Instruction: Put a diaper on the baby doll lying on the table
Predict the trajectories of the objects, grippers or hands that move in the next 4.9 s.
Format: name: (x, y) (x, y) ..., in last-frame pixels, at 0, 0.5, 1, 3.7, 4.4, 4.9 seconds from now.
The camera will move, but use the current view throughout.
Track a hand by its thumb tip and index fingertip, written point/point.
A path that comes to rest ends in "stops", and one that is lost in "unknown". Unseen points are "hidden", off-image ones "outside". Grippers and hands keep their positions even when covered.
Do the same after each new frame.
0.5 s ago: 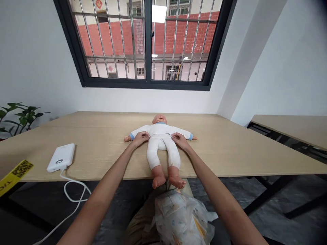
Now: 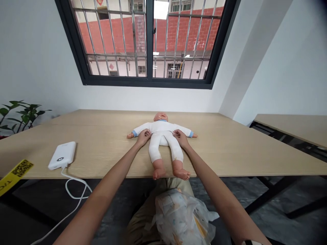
white diaper with orange trim: (182, 216) (182, 216) (187, 223) (159, 209) (167, 205) (173, 210)
left hand: (153, 135)/(151, 135) (151, 134)/(150, 133) (171, 223)/(184, 229) (147, 171)/(144, 161) (155, 187)/(165, 189) (179, 208)/(174, 195)
right hand: (173, 135)/(174, 134) (175, 134)/(175, 134) (177, 136)/(176, 135) (179, 196)/(180, 206) (187, 178)/(184, 199) (177, 185)/(171, 171)

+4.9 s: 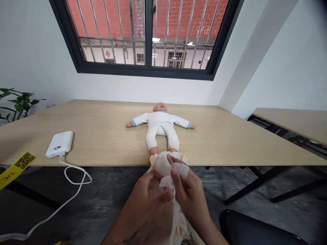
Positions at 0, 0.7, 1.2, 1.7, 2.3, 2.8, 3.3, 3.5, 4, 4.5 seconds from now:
white diaper with orange trim: (168, 194) (170, 205) (161, 192) (166, 200) (162, 190) (165, 181) (173, 181) (182, 179) (178, 172) (180, 169)
left hand: (173, 191)/(169, 180) (172, 186)/(166, 194) (162, 174)/(154, 181) (163, 187)/(164, 186) (158, 178)/(156, 162) (161, 164)/(155, 145) (172, 169)/(169, 149) (166, 159)/(166, 148) (153, 144)/(153, 144) (155, 135)/(166, 139)
right hand: (172, 171)/(166, 158) (171, 154)/(174, 164) (169, 193)/(161, 191) (169, 177)/(166, 179) (183, 151)/(183, 152) (187, 187)/(182, 190) (192, 174)/(181, 165) (193, 162)/(190, 157) (185, 148)/(180, 148) (187, 148)/(177, 151)

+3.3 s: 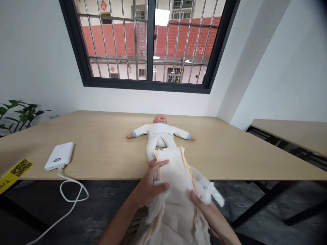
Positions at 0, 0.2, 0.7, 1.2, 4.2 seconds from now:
white diaper with orange trim: (174, 197) (182, 195) (178, 187) (180, 183) (163, 154)
left hand: (172, 183)/(169, 162) (166, 173)/(166, 162) (153, 156)/(153, 156) (155, 147)/(166, 152) (160, 154)/(163, 156)
right hand: (193, 189)/(182, 180) (193, 176)/(190, 170) (185, 161)/(180, 161) (187, 161)/(177, 164) (173, 148)/(177, 145)

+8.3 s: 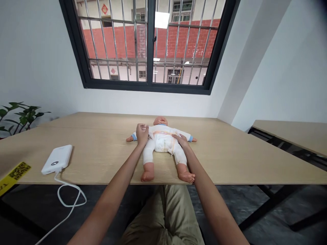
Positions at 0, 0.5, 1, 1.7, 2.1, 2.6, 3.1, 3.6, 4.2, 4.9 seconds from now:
left hand: (149, 127)/(147, 127) (174, 157)/(183, 147) (173, 149)/(177, 140) (168, 131)/(167, 126) (168, 132)/(168, 127) (170, 146)/(175, 138) (173, 152)/(178, 143) (174, 151)/(178, 143) (174, 152)/(178, 141) (170, 147)/(173, 139)

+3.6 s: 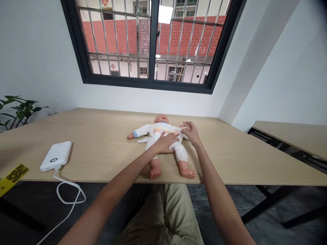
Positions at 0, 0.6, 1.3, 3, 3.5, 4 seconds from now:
left hand: (176, 150)/(180, 142) (176, 150)/(180, 140) (172, 145)/(176, 137) (148, 140)/(147, 138) unknown
right hand: (183, 131)/(184, 123) (177, 131)/(179, 124) (169, 131)/(172, 125) (180, 129)/(178, 134) (180, 129)/(178, 135) (180, 130)/(180, 130)

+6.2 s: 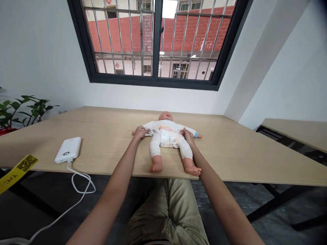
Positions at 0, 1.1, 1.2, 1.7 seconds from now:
left hand: (151, 131)/(147, 129) (149, 124)/(148, 118) (149, 123)/(149, 118) (154, 124)/(156, 122)
right hand: (183, 127)/(182, 129) (150, 136)/(150, 133) (150, 133)/(151, 128) (155, 129)/(155, 129)

